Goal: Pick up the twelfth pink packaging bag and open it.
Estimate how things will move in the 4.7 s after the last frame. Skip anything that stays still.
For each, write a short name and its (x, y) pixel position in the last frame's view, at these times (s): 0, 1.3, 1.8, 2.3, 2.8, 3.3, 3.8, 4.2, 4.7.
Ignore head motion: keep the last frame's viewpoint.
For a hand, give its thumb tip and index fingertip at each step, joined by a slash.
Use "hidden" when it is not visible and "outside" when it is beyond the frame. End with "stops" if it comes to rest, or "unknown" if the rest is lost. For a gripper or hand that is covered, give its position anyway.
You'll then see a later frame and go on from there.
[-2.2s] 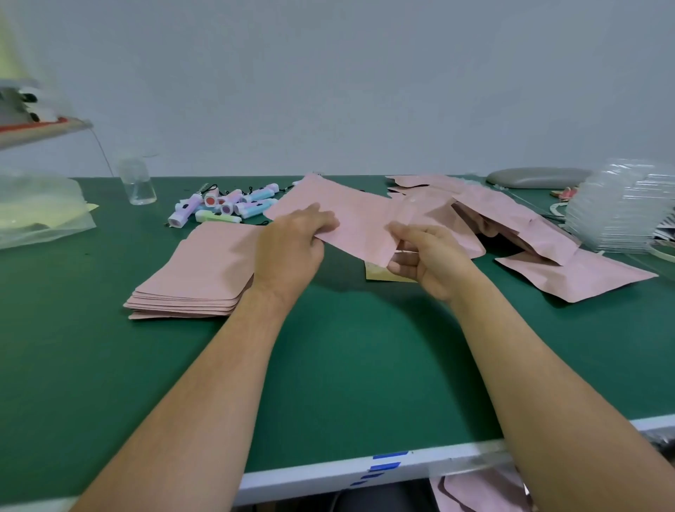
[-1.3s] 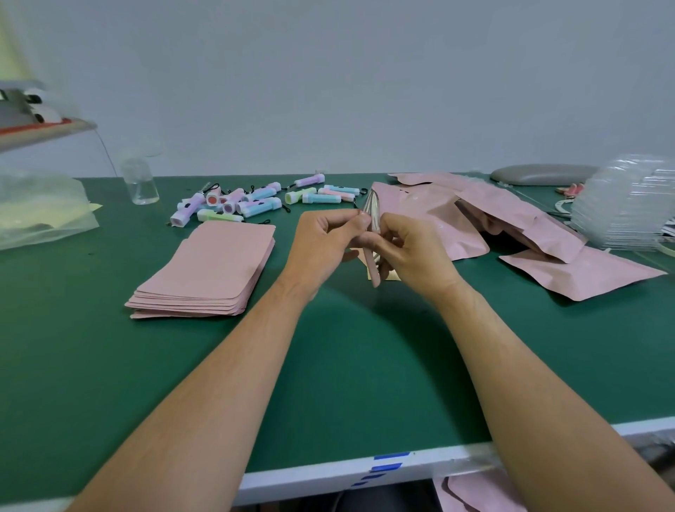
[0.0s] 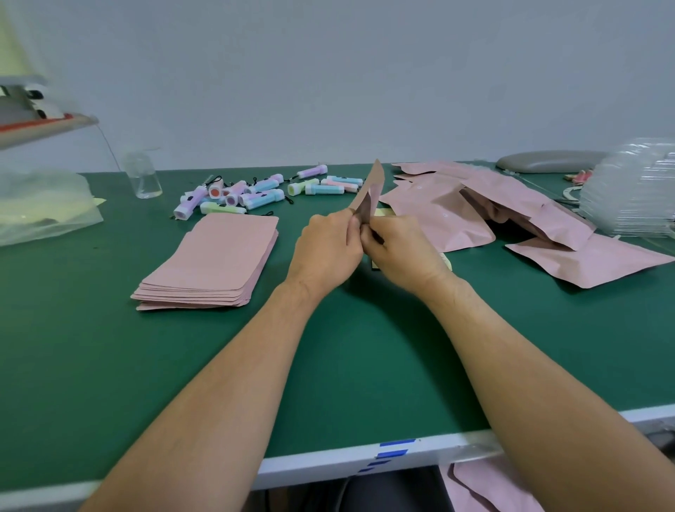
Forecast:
pink packaging bag: (366, 201) (360, 200) (351, 199) (363, 197) (360, 209) (360, 207) (352, 215) (363, 208) (357, 213)
left hand: (349, 216)/(349, 240) (343, 232)/(349, 211) (334, 242)/(330, 221) (342, 226)/(331, 173) (334, 233)/(330, 214) (350, 228)/(341, 216) (319, 213)/(322, 186) (341, 224)/(341, 193) (330, 220)/(334, 198)
right hand: (365, 227)/(376, 251) (372, 233)/(377, 250) (383, 221)/(390, 239) (372, 234)/(377, 250) (392, 234)/(397, 249) (376, 225)/(391, 252) (385, 230)/(398, 251) (381, 228)/(396, 252) (393, 227)/(407, 248)

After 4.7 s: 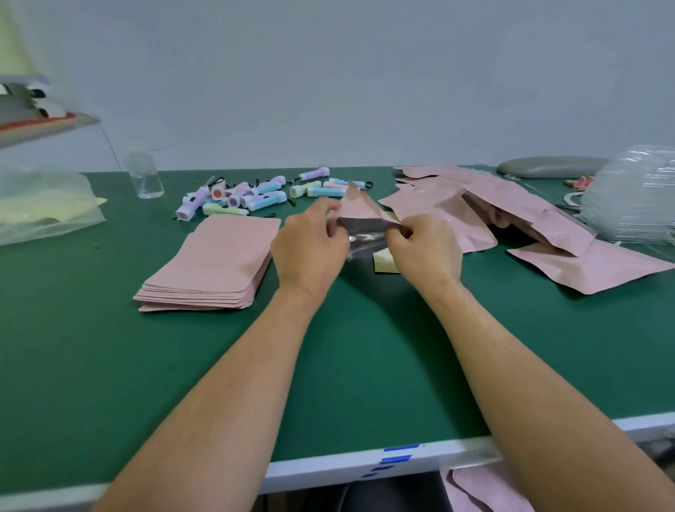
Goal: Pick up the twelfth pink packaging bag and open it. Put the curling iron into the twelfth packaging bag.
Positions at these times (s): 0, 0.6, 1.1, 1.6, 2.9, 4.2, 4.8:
pink packaging bag: (361, 216) (365, 210) (364, 207) (356, 214) (350, 232) (333, 259) (323, 239)
light green mini curling iron: (225, 210) (225, 210) (225, 210) (225, 210) hidden (369, 217) (381, 212)
left hand: (334, 223)/(338, 201) (363, 223)/(350, 207) (360, 227)/(357, 209) (331, 212)/(341, 197) (245, 209)/(241, 210) (369, 213)/(360, 195) (347, 271)/(344, 266)
right hand: (396, 231)/(411, 252) (374, 223)/(399, 256) (379, 226)/(400, 252) (376, 218)/(395, 246) (369, 214)/(387, 245) (362, 227)/(377, 242) (375, 210)/(383, 230)

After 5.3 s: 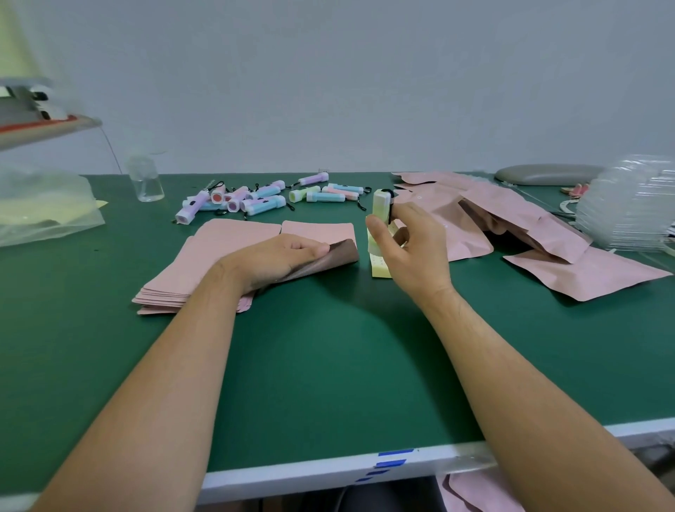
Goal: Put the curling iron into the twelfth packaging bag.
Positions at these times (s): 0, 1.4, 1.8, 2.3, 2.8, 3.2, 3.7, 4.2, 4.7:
pink packaging bag: (322, 243) (326, 249) (332, 244) (342, 237) (336, 244) (353, 236) (346, 234) (354, 230) (357, 230)
light green mini curling iron: (380, 217) (346, 257) (357, 252) (367, 239) (347, 229) (349, 257) (342, 254) hidden hidden
left hand: (329, 252)/(335, 272) (325, 231)/(335, 219) (323, 230)/(326, 216) (344, 247)/(356, 220) (352, 257)/(360, 238) (346, 263)/(373, 226) (353, 263)/(364, 228) (349, 260)/(367, 221) (344, 251)/(371, 223)
right hand: (374, 215)/(378, 230) (339, 252)/(340, 256) (348, 246)/(363, 257) (358, 230)/(375, 244) (345, 235)/(347, 238) (361, 266)/(339, 252) (365, 261)/(357, 259) (363, 252)/(347, 251) (357, 255)/(350, 262)

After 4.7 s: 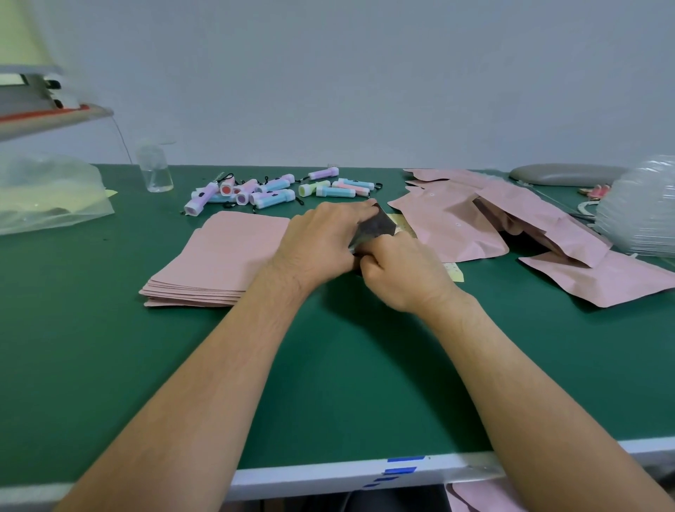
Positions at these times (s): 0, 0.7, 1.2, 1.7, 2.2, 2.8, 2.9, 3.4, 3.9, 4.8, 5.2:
pink packaging bag: (369, 226) (384, 235) (378, 223) (374, 230) (376, 231) (386, 228) (391, 231) (388, 235) (366, 231) (376, 204) (374, 192)
left hand: (354, 247)/(383, 220) (360, 259)/(403, 217) (356, 247)/(390, 206) (351, 249)/(389, 223) (354, 243)/(389, 207) (344, 246)/(399, 204) (348, 250)/(403, 210) (349, 253)/(403, 209) (357, 237)/(383, 199) (331, 203)/(342, 209) (326, 181)/(335, 188)
right hand: (368, 252)/(361, 259) (379, 251)/(373, 257) (373, 255)/(356, 264) (367, 260)/(359, 256) (365, 275)/(360, 266) (357, 269)/(359, 248) (360, 267)/(364, 259) (358, 271)/(355, 257) (400, 226)/(396, 209) (444, 194)/(469, 194) (436, 187)/(430, 184)

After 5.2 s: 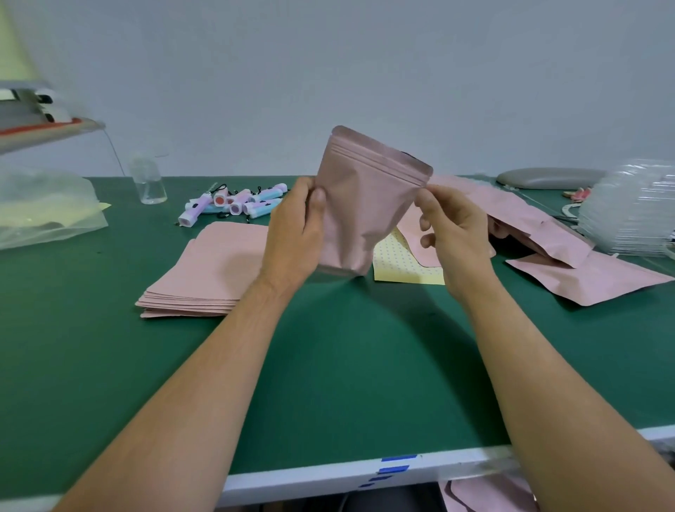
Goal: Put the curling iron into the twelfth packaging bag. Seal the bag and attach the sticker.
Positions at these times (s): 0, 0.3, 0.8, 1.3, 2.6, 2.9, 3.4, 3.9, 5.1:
pink packaging bag: (364, 201) (365, 221) (348, 274) (356, 284) (346, 314) (364, 319) (357, 341) (354, 348) (354, 348)
yellow sticker sheet: (401, 259) (401, 259) (401, 259) (401, 259) (401, 259) (401, 259) (401, 259) (389, 250) (364, 256)
left hand: (317, 191)/(326, 198) (321, 191)/(333, 196) (334, 221)/(332, 239) (341, 225)/(344, 241) (363, 257)/(353, 234) (360, 268)/(365, 254) (362, 282)/(370, 276) (362, 256)/(353, 234) (364, 265)/(371, 259)
right hand: (422, 195)/(417, 192) (428, 193)/(423, 202) (400, 230)/(394, 242) (399, 225)/(402, 249) (360, 264)/(369, 266) (390, 233)/(388, 248) (408, 267)/(402, 244) (386, 263)/(392, 263) (377, 263)/(376, 254)

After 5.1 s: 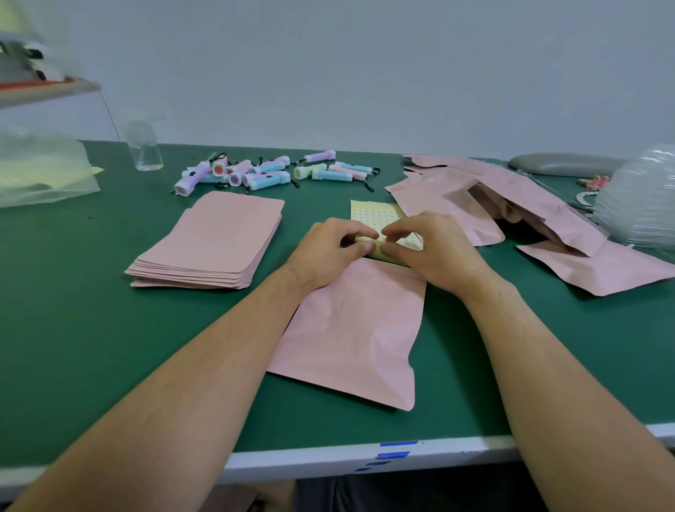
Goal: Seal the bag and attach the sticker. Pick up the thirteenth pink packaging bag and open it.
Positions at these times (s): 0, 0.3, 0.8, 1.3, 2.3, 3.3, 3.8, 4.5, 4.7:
pink packaging bag: (355, 328) (355, 328) (355, 328) (355, 328) (355, 328) (377, 344) (543, 193) (548, 203) (548, 203)
small round white sticker: hidden hidden hidden (377, 236) (358, 293) (380, 311) hidden hidden hidden
left hand: (368, 243)/(375, 237) (369, 244)/(378, 239) (368, 242)/(378, 240) (369, 242)/(380, 239) (363, 248)/(371, 247) (352, 239)/(352, 234) (368, 243)/(370, 241) (313, 220)/(326, 196) (271, 235)/(260, 193)
right hand: (382, 242)/(381, 232) (382, 245)/(379, 242) (382, 244)/(382, 240) (376, 249)/(376, 247) (359, 299)/(352, 289) (375, 257)/(389, 267) (549, 222)/(550, 206) (466, 214)/(457, 225) (415, 230)/(409, 242)

